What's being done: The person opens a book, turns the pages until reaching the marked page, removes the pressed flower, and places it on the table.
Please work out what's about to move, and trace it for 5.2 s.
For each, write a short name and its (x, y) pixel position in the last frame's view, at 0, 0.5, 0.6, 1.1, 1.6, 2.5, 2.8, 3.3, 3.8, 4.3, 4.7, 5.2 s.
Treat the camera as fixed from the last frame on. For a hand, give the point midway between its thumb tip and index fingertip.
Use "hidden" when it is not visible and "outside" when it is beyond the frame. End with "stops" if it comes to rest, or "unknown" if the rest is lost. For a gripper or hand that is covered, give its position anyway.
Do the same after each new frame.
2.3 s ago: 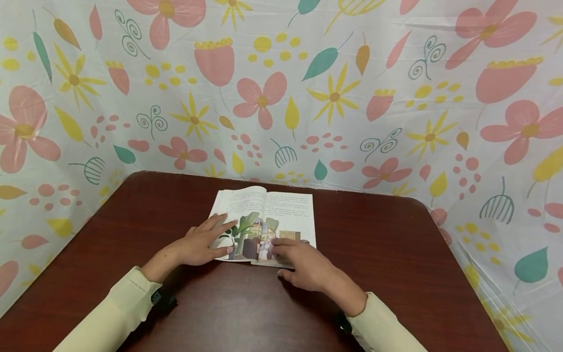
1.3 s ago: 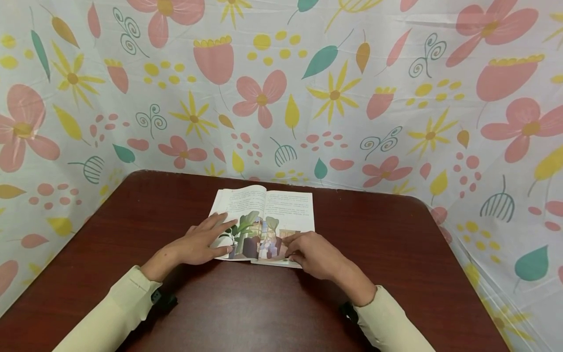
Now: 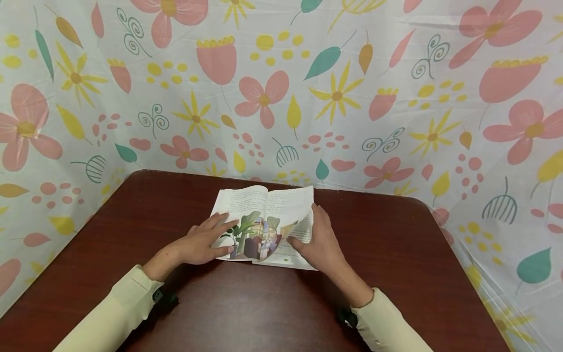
left hand: (245, 234) (242, 223) (239, 218) (224, 200) (243, 221) (245, 233) unknown
right hand: (305, 221) (281, 240) (278, 246) (270, 264) (270, 265) (291, 257) (294, 258) (301, 258) (308, 252) (313, 223) (305, 220) (282, 238)

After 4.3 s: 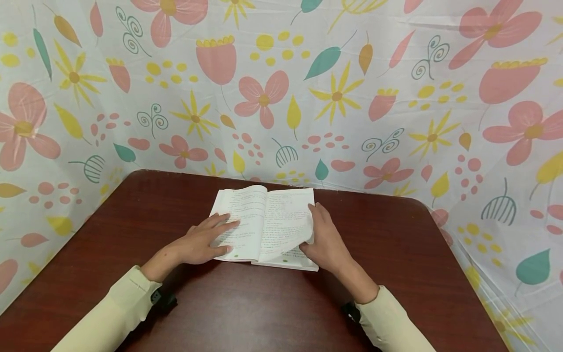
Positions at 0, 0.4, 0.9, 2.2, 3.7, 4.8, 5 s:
left hand: (243, 235) (243, 235) (244, 232) (238, 220) (243, 233) (242, 223) (239, 218)
right hand: (313, 224) (304, 220) (281, 238) (266, 269) (297, 253) (287, 235) (279, 245)

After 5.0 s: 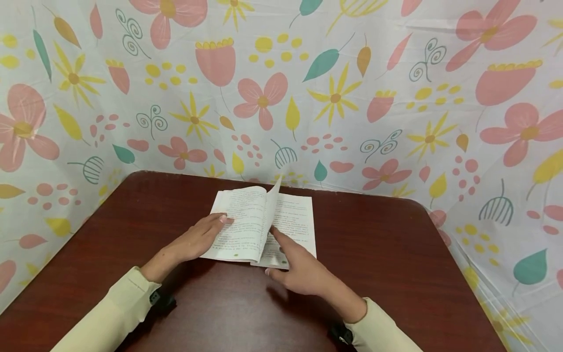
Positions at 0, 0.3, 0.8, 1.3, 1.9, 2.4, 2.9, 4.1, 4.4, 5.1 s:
left hand: (238, 219) (232, 211) (232, 214) (243, 231) unknown
right hand: (278, 246) (272, 257) (270, 263) (287, 260) (299, 256) (306, 228) (293, 226) (266, 266) (266, 266) (292, 261)

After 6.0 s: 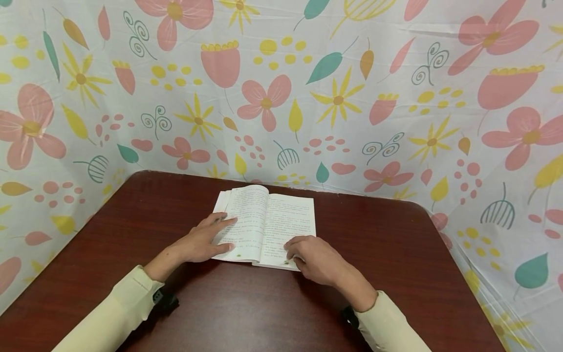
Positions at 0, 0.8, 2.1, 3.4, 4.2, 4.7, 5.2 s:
right hand: (301, 258) (300, 223) (269, 268) (295, 261) (306, 253) (314, 220) (288, 230)

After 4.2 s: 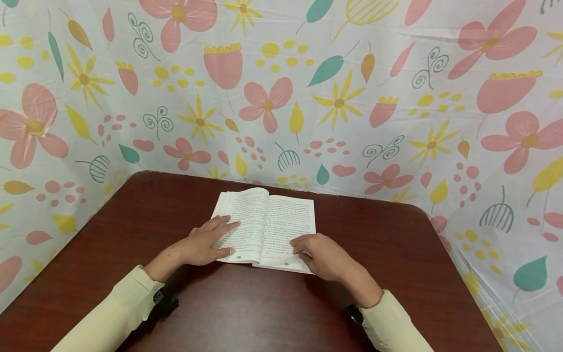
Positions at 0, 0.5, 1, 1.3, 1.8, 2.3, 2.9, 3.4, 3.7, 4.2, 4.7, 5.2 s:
right hand: (306, 254) (315, 221) (288, 231) (279, 246) (268, 266) (269, 268) (292, 261) (300, 254) (305, 235) (294, 229) (275, 252) (265, 269)

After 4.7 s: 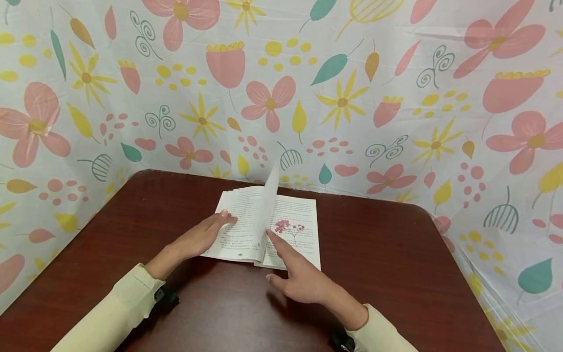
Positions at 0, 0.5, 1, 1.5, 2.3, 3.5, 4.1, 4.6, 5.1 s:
pink pressed flower sprig: (289, 229) (289, 229) (289, 229) (289, 229) (289, 229) (289, 230) (305, 221) (325, 218) (345, 217)
left hand: (240, 216) (233, 207) (248, 231) (246, 234) (245, 236) unknown
right hand: (277, 252) (267, 269) (266, 273) (279, 257) (334, 233) (315, 246) (329, 240) (348, 236) (367, 234)

